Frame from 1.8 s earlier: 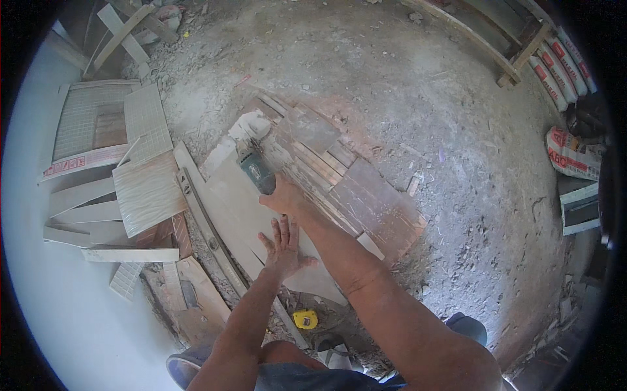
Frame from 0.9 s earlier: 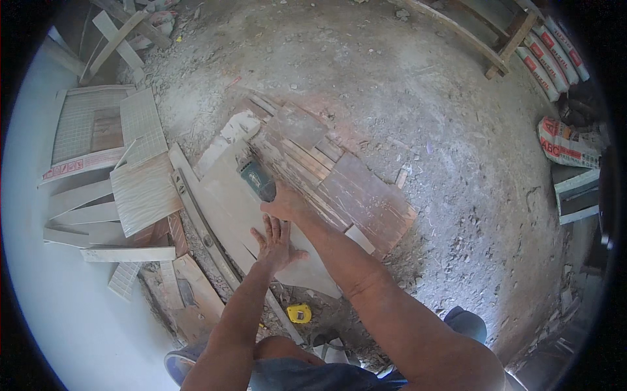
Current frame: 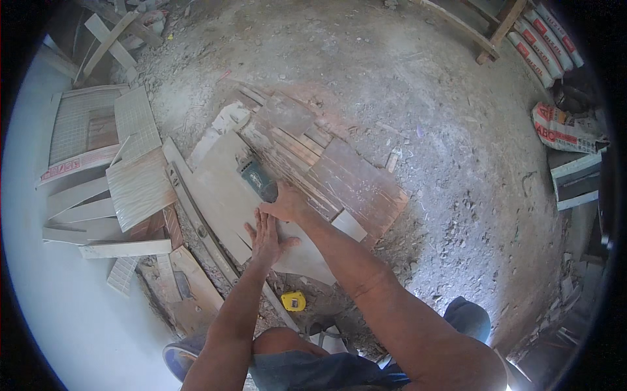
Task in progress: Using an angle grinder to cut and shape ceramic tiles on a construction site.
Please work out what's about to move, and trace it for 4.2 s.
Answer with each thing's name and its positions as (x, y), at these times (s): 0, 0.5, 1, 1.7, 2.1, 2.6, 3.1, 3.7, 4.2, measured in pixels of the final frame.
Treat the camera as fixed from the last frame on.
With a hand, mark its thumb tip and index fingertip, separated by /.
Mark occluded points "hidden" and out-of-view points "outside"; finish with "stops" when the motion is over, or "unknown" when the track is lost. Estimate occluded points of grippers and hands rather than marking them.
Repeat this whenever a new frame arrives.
teal angle grinder: (257, 177) (268, 191) (282, 204) (295, 217) (301, 222) (309, 229) (324, 240) (399, 213) (380, 217)
long beige ceramic tile: (265, 202) (268, 203) (274, 203) (276, 203) (276, 204) (278, 204) (280, 204) (287, 204) (271, 201)
left hand: (299, 241)/(271, 209) (297, 240)/(268, 207) (292, 239)/(267, 207) (291, 237)/(265, 203) (294, 235)/(265, 200) (294, 233)/(266, 198) (293, 231)/(266, 198) (349, 268)/(367, 239) (316, 246)/(329, 217)
right hand: (265, 209)/(282, 179) (278, 222)/(293, 194) (293, 236)/(306, 207) (307, 249)/(318, 222) (313, 253)/(325, 223) (323, 261)/(334, 231) (339, 273)/(349, 243) (393, 255)/(406, 233) (380, 258)/(396, 231)

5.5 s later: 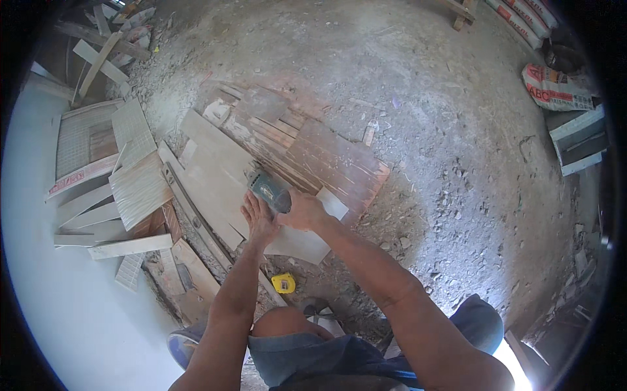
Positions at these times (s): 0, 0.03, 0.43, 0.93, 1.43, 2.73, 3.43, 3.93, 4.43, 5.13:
teal angle grinder: (267, 189) (267, 189) (268, 190) (273, 194) (280, 197) (297, 211) (319, 215) (386, 230) (417, 232) (381, 196)
long beige ceramic tile: (247, 180) (247, 180) (246, 181) (247, 182) (246, 181) (250, 182) (244, 179) (252, 170) (251, 186) (218, 167)
left hand: (283, 215)/(257, 193) (283, 215)/(257, 193) (280, 213)/(258, 195) (281, 215)/(259, 197) (282, 213)/(259, 192) (284, 212)/(257, 189) (291, 206)/(262, 187) (308, 178)/(269, 174) (283, 190)/(235, 184) (235, 195)/(228, 188)
right hand: (280, 218)/(294, 194) (280, 218)/(294, 194) (282, 218)/(295, 193) (286, 222)/(300, 197) (295, 227)/(308, 202) (312, 241)/(323, 213) (335, 247)/(345, 218) (394, 274)/(400, 257) (419, 275)/(420, 260) (387, 227)/(384, 227)

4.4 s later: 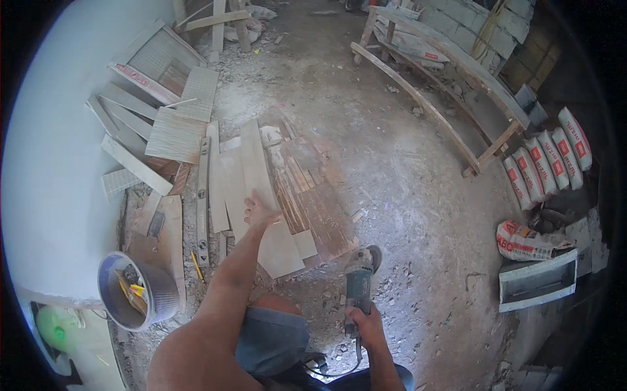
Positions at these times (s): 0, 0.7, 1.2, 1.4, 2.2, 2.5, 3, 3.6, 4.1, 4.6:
teal angle grinder: (360, 282) (350, 242) (338, 239) (336, 240) (342, 240) (342, 239) (349, 239) (384, 271) (370, 268) (361, 266)
long beige ceramic tile: (263, 197) (253, 169) (243, 172) (245, 173) (246, 179) (236, 181) (188, 154) (252, 215) (261, 218) (262, 219)
left hand: (281, 215)/(251, 189) (249, 195)/(247, 187) (233, 183)/(235, 181) (232, 187)/(236, 180) (247, 197)/(249, 187) (226, 205)/(226, 195) (115, 120)/(123, 120) (236, 152)/(231, 145) (286, 258)/(293, 230) (274, 296)/(293, 273)
right hand: (348, 310)/(352, 305) (344, 263)/(340, 265) (335, 259)/(332, 260) (334, 261)/(331, 264) (340, 259)/(337, 261) (339, 258)/(335, 262) (343, 260)/(340, 260) (376, 293)/(373, 293) (361, 290)/(359, 292) (355, 291)/(354, 289)

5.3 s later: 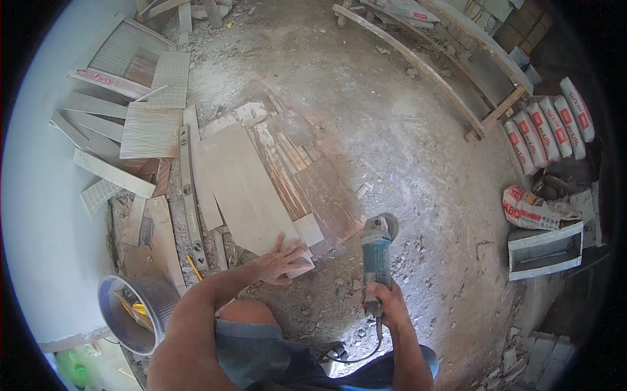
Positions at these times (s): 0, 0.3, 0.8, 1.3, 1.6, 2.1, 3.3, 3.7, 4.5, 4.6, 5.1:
teal angle grinder: (376, 255) (367, 248) (269, 164) (240, 140) (237, 137) (238, 136) (239, 139) (240, 141) (247, 156) (248, 158) (252, 170)
long beige ceramic tile: (263, 194) (264, 194) (261, 199) (248, 194) (241, 192) (241, 190) (241, 190) (243, 192) (249, 195) (250, 196) hidden
left hand: (290, 283)/(310, 266) (284, 275)/(300, 250) (263, 215)/(246, 178) unknown
right hand: (371, 284)/(369, 279) (364, 282)/(363, 272) (269, 190)/(280, 182) (239, 161)/(254, 152) (236, 158)/(252, 149) (235, 158)/(253, 147) (237, 160)/(255, 149) (239, 163)/(256, 152) (245, 178)/(265, 163) (246, 180)/(266, 165) (252, 193)/(269, 180)

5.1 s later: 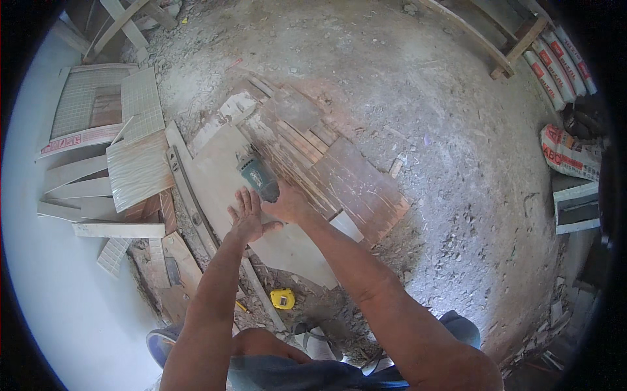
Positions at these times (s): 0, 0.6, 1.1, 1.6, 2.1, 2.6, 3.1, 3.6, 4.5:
teal angle grinder: (258, 177) (267, 189) (266, 190) (268, 189) (271, 182) (273, 188) (281, 198) (291, 206) (305, 222)
right hand: (266, 207)/(282, 181) (276, 221)/(291, 194) (275, 222)/(291, 194) (277, 222)/(293, 193) (280, 215)/(297, 188) (280, 219)/(298, 195) (293, 230)/(306, 205) (302, 237)/(314, 211) (316, 253)/(326, 225)

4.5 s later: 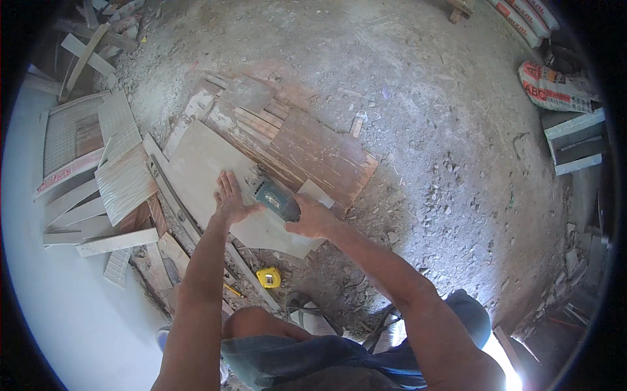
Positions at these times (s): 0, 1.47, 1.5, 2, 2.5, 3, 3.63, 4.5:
teal angle grinder: (274, 197) (345, 174) (344, 174) (267, 179) (247, 177) (253, 183) (252, 183) (263, 193)
long beige ceramic tile: hidden (247, 181) (247, 181) (235, 180) stops
right hand: (289, 225)/(297, 197) (349, 215)/(366, 187) (347, 216)/(364, 188) (280, 213)/(293, 188) (261, 203)/(272, 179) (268, 212)/(278, 186) (268, 212)/(277, 189) (276, 223)/(288, 197)

